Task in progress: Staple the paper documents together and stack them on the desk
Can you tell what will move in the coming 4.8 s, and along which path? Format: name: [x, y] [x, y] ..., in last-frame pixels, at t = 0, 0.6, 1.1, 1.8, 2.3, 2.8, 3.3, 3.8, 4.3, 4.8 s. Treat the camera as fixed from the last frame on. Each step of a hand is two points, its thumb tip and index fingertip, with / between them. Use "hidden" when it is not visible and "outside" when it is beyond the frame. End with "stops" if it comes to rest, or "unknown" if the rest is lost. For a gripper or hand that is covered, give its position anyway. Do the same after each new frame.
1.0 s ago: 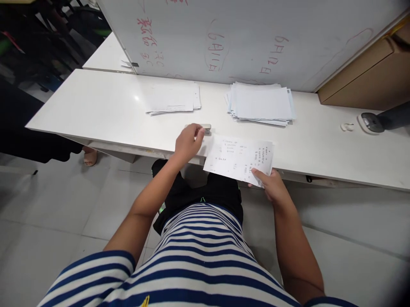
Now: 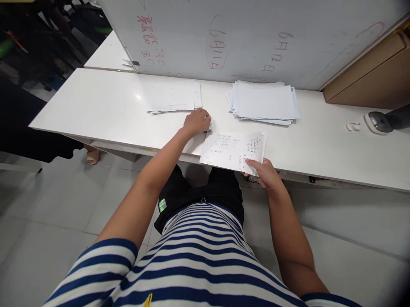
white document with handwritten notes: [234, 150] [233, 150] [239, 150] [256, 148] [282, 95] [268, 99] stops
white document with blank outer page: [173, 96] [173, 96] [173, 96] [173, 96] [173, 96] [173, 96] [173, 96] [173, 93] [175, 95] [200, 31]
left hand: [208, 118]/[210, 121] [211, 120]/[211, 119] [212, 120]/[211, 120] [212, 120]/[211, 120] [211, 119]/[211, 119] [211, 119]/[210, 119] [210, 113]/[210, 116] [191, 111]/[187, 106] [177, 102]/[175, 109] [170, 56]/[174, 64]
right hand: [244, 160]/[245, 158] [244, 160]/[246, 158] [249, 160]/[250, 158] [265, 161]/[267, 157] [293, 106]/[294, 102] [284, 115]/[312, 96] [282, 130]/[299, 116] [282, 129]/[303, 116] [282, 130]/[303, 115] [287, 127]/[305, 115]

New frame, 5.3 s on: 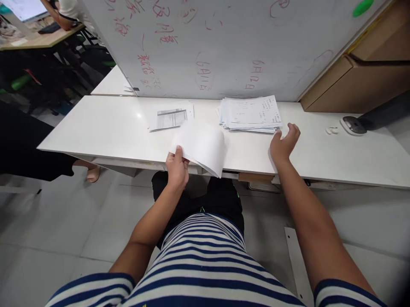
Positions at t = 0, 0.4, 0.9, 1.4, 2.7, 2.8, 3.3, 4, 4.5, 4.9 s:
white document with blank outer page: [201, 147] [224, 158] [229, 165] [224, 158] [218, 162] [217, 161] [219, 168] [220, 166] [267, 148] [237, 157]
left hand: [180, 143]/[181, 147] [238, 174]/[238, 175] [244, 188]/[234, 188] [202, 142]/[195, 149] [199, 156]/[196, 151] [196, 154]/[193, 150] [222, 177]/[230, 169] [199, 164]/[195, 157] [201, 164]/[196, 154] [198, 135]/[199, 134]
right hand: [280, 133]/[286, 122] [259, 164]/[243, 164] [253, 176]/[242, 176] [250, 184]/[244, 178] [248, 182]/[246, 175] [249, 182]/[247, 175] [253, 181]/[243, 171] [238, 180]/[235, 175] [273, 180]/[272, 168] [219, 154]/[217, 144]

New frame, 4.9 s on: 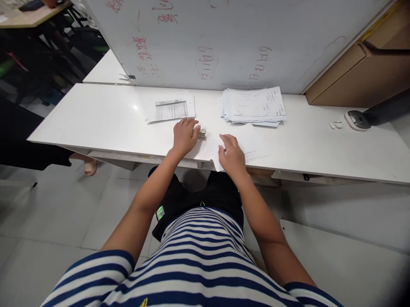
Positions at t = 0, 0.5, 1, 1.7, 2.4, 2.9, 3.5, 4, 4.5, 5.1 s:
white document with blank outer page: [240, 150] [237, 152] [234, 152] [229, 150] [225, 149] [224, 149] [226, 152] [240, 149] [223, 148] [217, 145]
left hand: [199, 127]/[200, 126] [197, 125]/[199, 127] [202, 121]/[200, 131] [200, 118]/[200, 128] [204, 123]/[203, 128] [205, 125]/[205, 123] [194, 108]/[198, 113] [214, 162]/[212, 150] [202, 148]/[202, 147] [201, 147]/[199, 144]
right hand: [220, 147]/[218, 137] [240, 168]/[234, 162] [240, 168]/[230, 155] [235, 168]/[226, 155] [231, 166]/[222, 154] [229, 166]/[221, 154] [234, 170]/[224, 156] [244, 164]/[239, 152] [249, 152]/[247, 140] [236, 143]/[235, 139]

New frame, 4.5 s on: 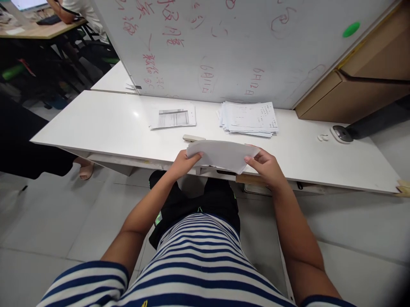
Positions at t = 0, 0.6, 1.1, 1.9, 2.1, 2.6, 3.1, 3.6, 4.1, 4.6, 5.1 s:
white document with blank outer page: [222, 154] [218, 151] [218, 151] [271, 103] [248, 101] [252, 116] [248, 116] stops
document with gray printed table: [173, 117] [173, 117] [173, 117] [173, 117] [173, 117] [173, 117] [173, 117] [173, 118] [154, 111] [218, 165] [223, 167]
left hand: [203, 154]/[202, 153] [201, 153]/[199, 150] [199, 154]/[198, 153] [197, 146]/[190, 134] [199, 148]/[192, 136] [199, 150]/[192, 136] [182, 130]/[179, 120] [177, 129]/[176, 125] [163, 127]/[166, 127] [216, 182]/[220, 178] [202, 170]/[200, 161]
right hand: [246, 158]/[245, 148] [234, 150]/[234, 146] [233, 157]/[231, 156] [290, 117]/[295, 97] [254, 109]/[255, 94] [226, 116]/[238, 114] [239, 143]/[244, 137] [240, 146]/[243, 140] [231, 149]/[231, 140] [238, 162]/[231, 162] [240, 174]/[236, 173]

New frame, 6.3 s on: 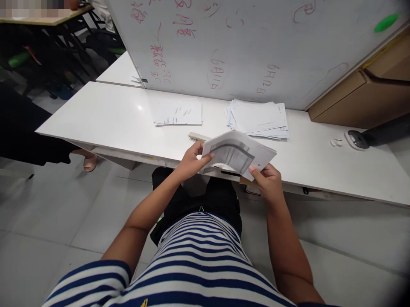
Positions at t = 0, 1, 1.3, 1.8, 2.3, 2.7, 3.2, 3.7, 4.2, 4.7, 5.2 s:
document with gray printed table: [235, 153] [238, 173] [231, 170] [234, 166] [231, 167] [232, 167] [233, 166] [226, 169] stops
left hand: [213, 154]/[209, 152] [235, 181]/[234, 160] [229, 179]/[227, 173] [229, 185]/[225, 163] [230, 175]/[229, 179] [226, 163]/[213, 169] [228, 173]/[229, 172] [208, 127]/[209, 127] [204, 129]/[207, 133] [216, 125]/[213, 128] [215, 127]/[213, 125]
right hand: [250, 166]/[250, 160] [246, 184]/[242, 188] [238, 181]/[236, 190] [241, 183]/[239, 190] [238, 181]/[237, 191] [246, 178]/[239, 187] [241, 176]/[240, 171] [240, 180]/[240, 175] [243, 178]/[242, 174] [241, 174]/[241, 169] [241, 174]/[241, 170]

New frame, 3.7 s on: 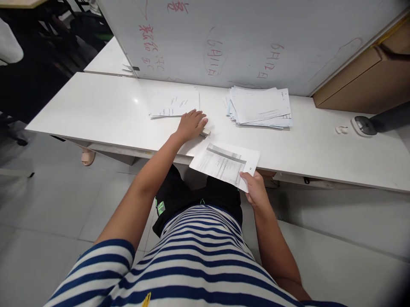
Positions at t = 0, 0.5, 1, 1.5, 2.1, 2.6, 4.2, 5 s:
document with gray printed table: [225, 161] [229, 161] [227, 158] [228, 160] [232, 158] [245, 157] [267, 108] [267, 108]
white document with short text lines: [174, 102] [174, 102] [174, 102] [174, 102] [174, 102] [174, 102] [174, 102] [178, 90]
left hand: [206, 118]/[206, 118] [202, 120]/[205, 124] [214, 115]/[211, 119] [213, 118]/[211, 115] [203, 105]/[204, 103] [218, 152]/[219, 152] [201, 127]/[203, 131] [171, 98]/[171, 105]
right hand: [240, 172]/[240, 167] [243, 170]/[242, 166] [241, 166]/[241, 161] [242, 166]/[241, 162] [246, 166]/[246, 162] [260, 165]/[261, 162] [291, 132]/[293, 128] [292, 131]/[294, 128]

